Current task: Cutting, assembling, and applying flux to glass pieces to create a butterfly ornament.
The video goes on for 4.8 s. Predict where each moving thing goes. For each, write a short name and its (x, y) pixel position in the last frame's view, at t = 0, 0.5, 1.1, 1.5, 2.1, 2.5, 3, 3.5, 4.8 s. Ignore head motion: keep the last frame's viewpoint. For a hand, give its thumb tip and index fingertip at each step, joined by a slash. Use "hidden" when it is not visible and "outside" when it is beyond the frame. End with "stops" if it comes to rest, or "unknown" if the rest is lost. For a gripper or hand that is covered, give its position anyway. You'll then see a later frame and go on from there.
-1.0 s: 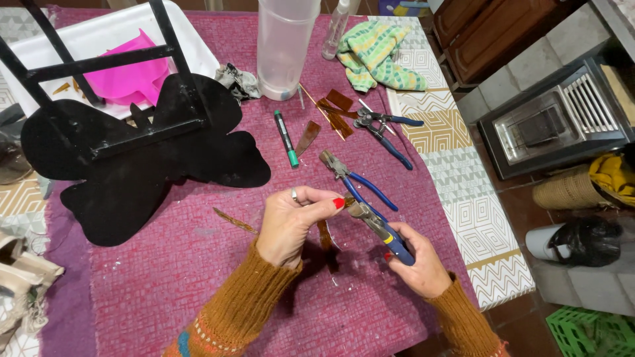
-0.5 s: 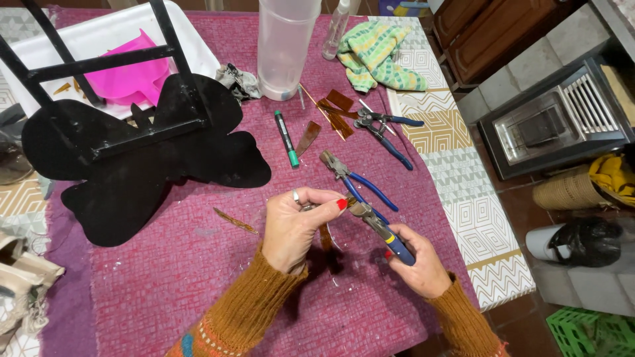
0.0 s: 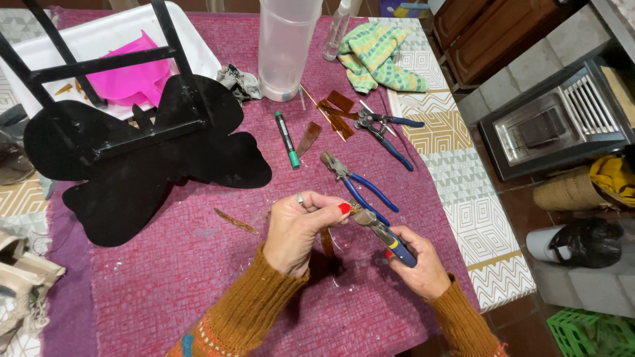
tile nippers with blue and yellow handles: (384, 234) (383, 234) (386, 236) (382, 235) (383, 233) (386, 237) (384, 235) (393, 223) (418, 205)
small amber glass piece: (354, 207) (354, 204) (355, 208) (353, 204) (353, 204) (355, 207) (355, 206) (343, 193) (344, 202)
left hand: (340, 210)/(340, 205) (342, 207)/(342, 202) (342, 211)/(344, 206) (342, 208)/(343, 204) (340, 208)/(341, 204) (341, 210)/(343, 206) (343, 210)/(343, 205) (339, 205)/(336, 178) (335, 190)/(354, 178)
right hand: (391, 261)/(385, 237) (390, 264)/(384, 234) (390, 262)/(384, 238) (389, 263)/(383, 235) (390, 262)/(384, 235) (392, 261)/(385, 238) (391, 262)/(384, 237) (395, 258)/(390, 236) (413, 230)/(441, 215)

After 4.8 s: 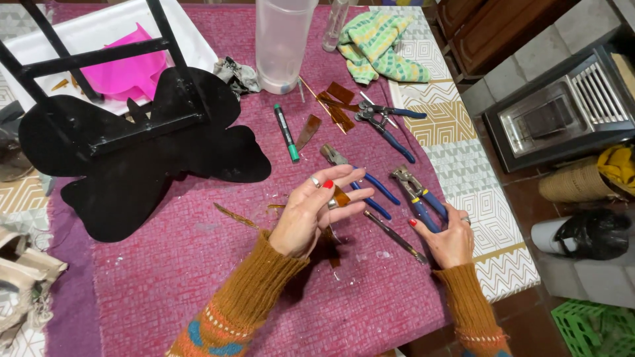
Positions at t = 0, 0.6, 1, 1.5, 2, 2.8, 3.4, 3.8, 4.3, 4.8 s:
small amber glass piece: (340, 196) (342, 196) (341, 195) (340, 191) (344, 191) (345, 309) (341, 286) stops
left hand: (332, 184)/(351, 171) (335, 194)/(349, 167) (335, 189)/(349, 174) (335, 194)/(338, 179) (334, 193)/(337, 185) (341, 334)/(343, 319) (339, 330)/(337, 316) (334, 327)/(336, 306) (335, 328)/(338, 309) (336, 323)/(332, 316)
right hand: (412, 223)/(441, 208) (407, 225)/(446, 198) (404, 224)/(446, 197) (404, 225)/(446, 197) (403, 225)/(446, 196) (359, 319)/(354, 297) (345, 290)/(344, 279) (344, 299)/(355, 277) stops

